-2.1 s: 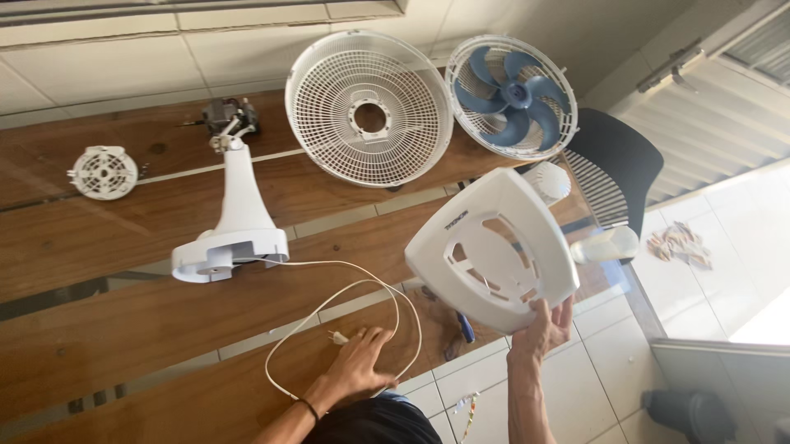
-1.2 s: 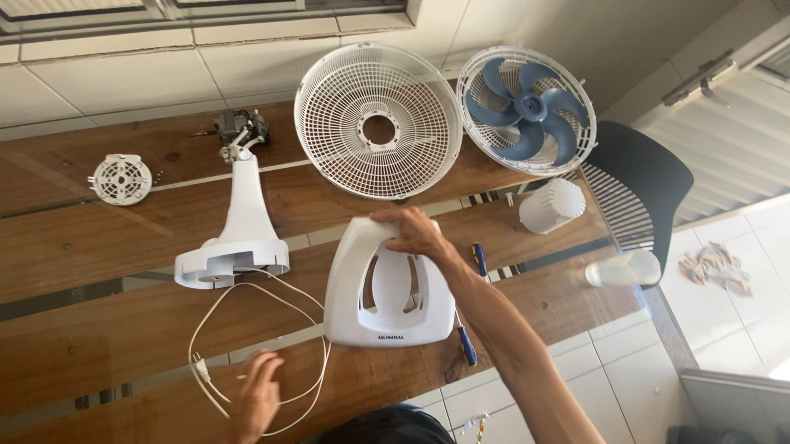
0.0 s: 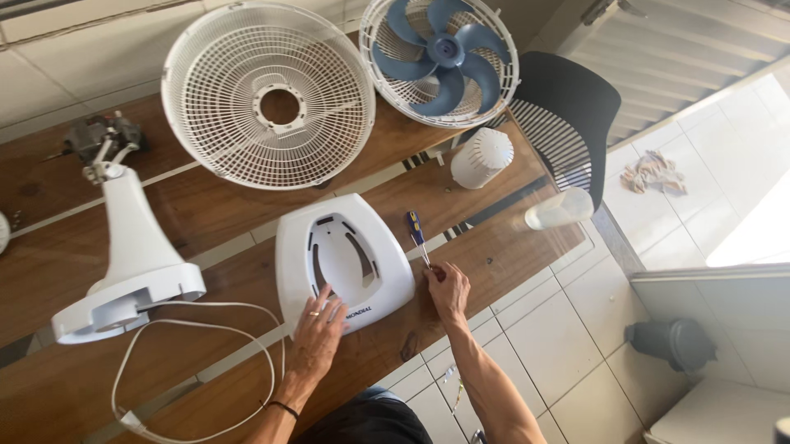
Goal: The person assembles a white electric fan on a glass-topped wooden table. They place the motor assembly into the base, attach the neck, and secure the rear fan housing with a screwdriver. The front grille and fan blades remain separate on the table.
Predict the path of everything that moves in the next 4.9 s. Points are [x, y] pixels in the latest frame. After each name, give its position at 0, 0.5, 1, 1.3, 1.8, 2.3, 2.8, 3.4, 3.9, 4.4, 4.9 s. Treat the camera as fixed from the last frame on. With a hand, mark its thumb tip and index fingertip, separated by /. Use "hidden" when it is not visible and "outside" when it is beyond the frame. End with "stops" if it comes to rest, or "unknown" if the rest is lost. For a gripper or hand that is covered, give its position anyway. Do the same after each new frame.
blue and yellow screwdriver: [417, 234] [438, 201] [437, 207] [310, 282] [232, 293] [256, 279] [237, 286] stops
blue and yellow screwdriver: [428, 265] [446, 225] [450, 223] [341, 295] [254, 298] [262, 283] [251, 291] [270, 315] stops
small round white motor cover: [4, 232] [4, 232] [4, 232] [4, 232] [4, 232] [4, 232] [4, 232] [4, 232] outside [58, 292] [376, 271]
left hand: [351, 326]/[345, 298] [368, 311]/[375, 284] [374, 312]/[368, 277] [309, 296]/[311, 286] [233, 296]/[240, 302] [262, 296]/[261, 292] [247, 321]/[233, 297] outside outside [42, 329]/outside [366, 311]/[356, 231]
right hand: [426, 272]/[431, 263] [445, 235]/[449, 230] [452, 238]/[453, 237] [349, 312]/[347, 308] [261, 310]/[263, 303] [269, 300]/[268, 285] [255, 306]/[250, 278] [67, 323]/[68, 304] [56, 317]/[56, 303] [32, 315]/[52, 281] [393, 293]/[387, 272]

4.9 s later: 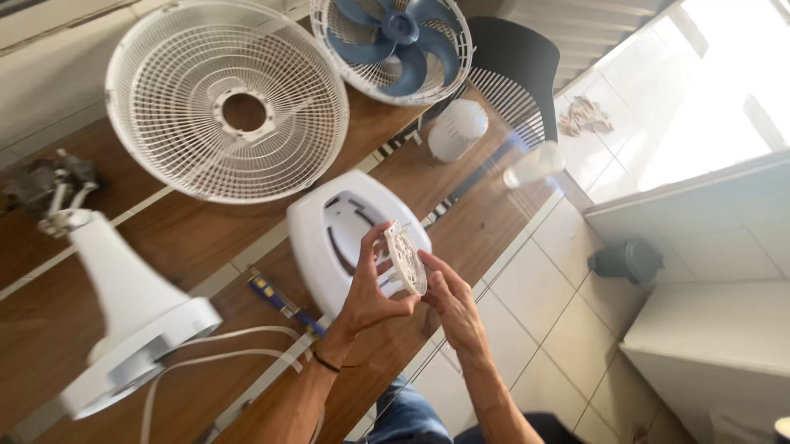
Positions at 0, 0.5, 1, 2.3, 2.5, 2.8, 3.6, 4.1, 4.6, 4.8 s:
small round white motor cover: [405, 259] [406, 175] [385, 161] stops
small metal screws: outside outside outside outside outside outside [49, 321] [52, 329] [380, 233] [444, 216]
left hand: [414, 296]/[387, 222] [405, 206]/[383, 167] [417, 244]/[371, 188] outside outside outside [30, 355]/[19, 347] outside [313, 254]/[310, 248] [402, 223]/[398, 221]
right hand: [434, 274]/[419, 256] [419, 186]/[424, 174] [394, 181]/[402, 159] outside outside outside [16, 329]/[19, 327] [14, 336]/[17, 326] [380, 231]/[383, 223] [448, 212]/[451, 209]

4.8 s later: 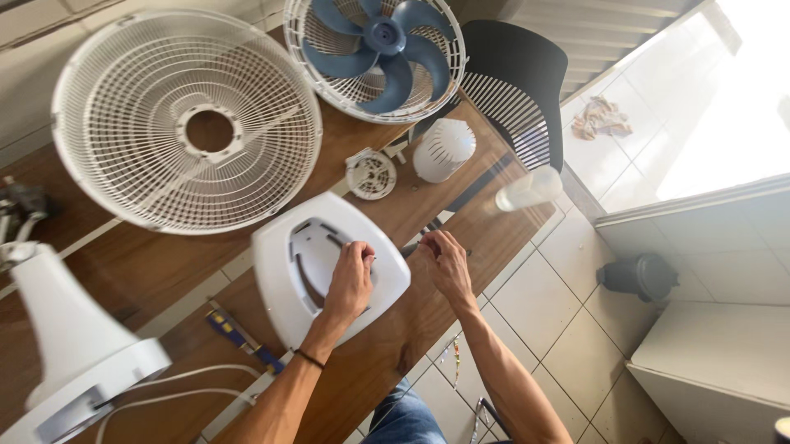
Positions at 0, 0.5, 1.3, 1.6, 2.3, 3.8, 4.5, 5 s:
small metal screws: [420, 244] [406, 204] [411, 203] [399, 204] stops
left hand: [371, 257]/[368, 254] [404, 216]/[402, 198] [413, 217]/[408, 204] [402, 267]/[398, 249] [396, 299]/[368, 263] outside outside outside
right hand: [420, 244]/[424, 241] [417, 198]/[416, 191] [429, 210]/[425, 191] [439, 254]/[445, 223] [447, 282]/[469, 242] outside/[165, 416] outside/[198, 393] [230, 433]/[230, 384]

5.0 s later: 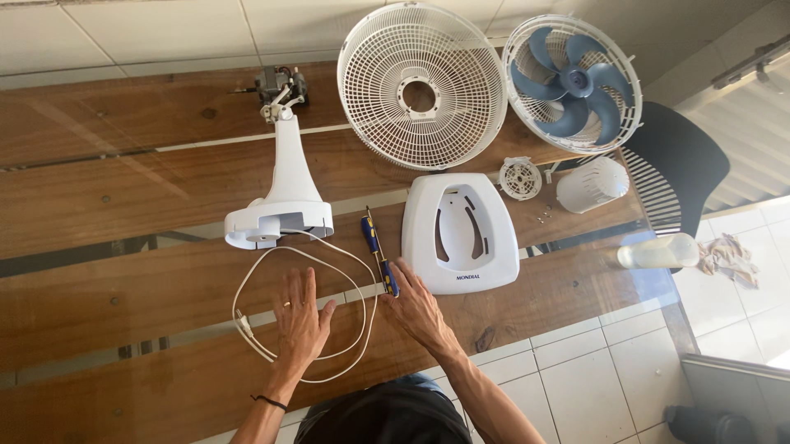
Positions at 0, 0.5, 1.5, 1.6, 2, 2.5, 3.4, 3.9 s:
white plastic fan base: [460, 233] [460, 233] [460, 233] [460, 233] [460, 233] [458, 231] [399, 286] [384, 288]
white power cord with plug: [306, 312] [306, 312] [306, 312] [306, 312] [306, 312] [294, 311] [288, 310] [274, 302]
blue and yellow screwdriver: [370, 237] [368, 229] [553, 266] [563, 264] [574, 252] [572, 262] stops
blue and yellow screwdriver: [386, 274] [375, 245] [552, 279] [564, 275] [573, 265] [566, 294] stops
left hand: [333, 302]/[308, 271] [348, 338]/[333, 313] [502, 308]/[511, 273] [500, 306]/[510, 275] [489, 292]/[495, 271] [386, 273]/[376, 269] [241, 338]/[225, 332] [289, 311]/[303, 303]
right hand: [383, 297]/[394, 265] [372, 254]/[365, 227] [546, 282]/[562, 263] [554, 278]/[570, 260] [560, 267]/[580, 249] [494, 249]/[524, 218] [432, 306]/[462, 277] [409, 322]/[453, 289]

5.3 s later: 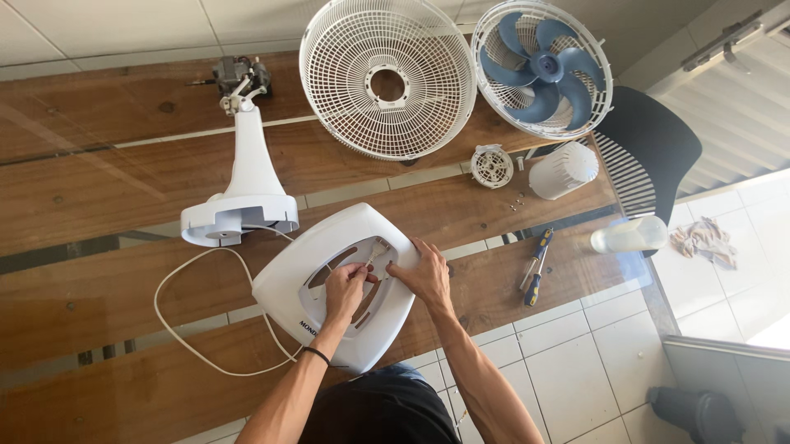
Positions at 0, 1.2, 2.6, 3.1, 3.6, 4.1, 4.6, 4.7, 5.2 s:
white plastic fan base: [339, 287] [338, 295] [319, 315] [320, 293] [329, 245] [281, 162] [263, 117] [276, 112] [279, 97]
white power cord with plug: [225, 308] [221, 309] [244, 343] [225, 342] [267, 338] [326, 296] [274, 260] [278, 253] [258, 259]
left hand: [367, 266]/[373, 267] [400, 281]/[388, 273] [392, 322]/[371, 314] [396, 291]/[376, 278] [412, 271]/[387, 259] [392, 206]/[367, 194] [391, 221]/[373, 208] [359, 235]/[345, 242] [315, 169]/[242, 175]
right hand: [390, 269]/[410, 239] [407, 264]/[402, 249] [446, 324]/[439, 301] [397, 276]/[389, 274] [417, 266]/[404, 256] [397, 202]/[372, 195] [388, 190]/[358, 180] [403, 182]/[370, 172] [377, 208]/[358, 209]

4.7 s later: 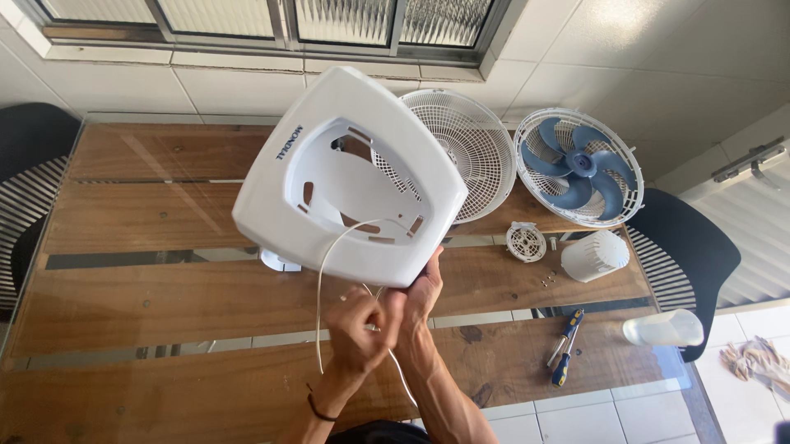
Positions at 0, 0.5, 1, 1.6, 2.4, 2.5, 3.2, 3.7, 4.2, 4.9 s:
white plastic fan base: [349, 179] [358, 169] [345, 163] [354, 182] [420, 250] [417, 258] [382, 316] [354, 306] [357, 291] [344, 276]
white power cord with plug: [323, 290] [308, 291] [401, 301] [398, 324] [432, 372] [437, 385] [419, 399] [407, 388] [418, 383] [408, 359]
white fan neck with motor: [279, 260] [279, 260] [279, 260] [279, 260] [279, 260] [279, 260] [279, 260] [300, 210] [301, 209] [288, 209]
left hand: [393, 289]/[379, 293] [373, 225]/[316, 221] [349, 218]/[297, 206] [347, 216]/[303, 207] [381, 274]/[385, 273] [385, 285]/[392, 286] [367, 333]/[350, 331] [351, 328]/[331, 332] [332, 338]/[329, 348] [362, 360]/[365, 301]
right hand: [439, 250]/[412, 237] [413, 268]/[397, 265] [402, 321]/[397, 306] [392, 287]/[388, 290] [432, 324]/[431, 313] [436, 325]/[432, 320] [441, 415]/[440, 418] [399, 361]/[405, 345] [396, 322]/[430, 300] [408, 313]/[414, 289]

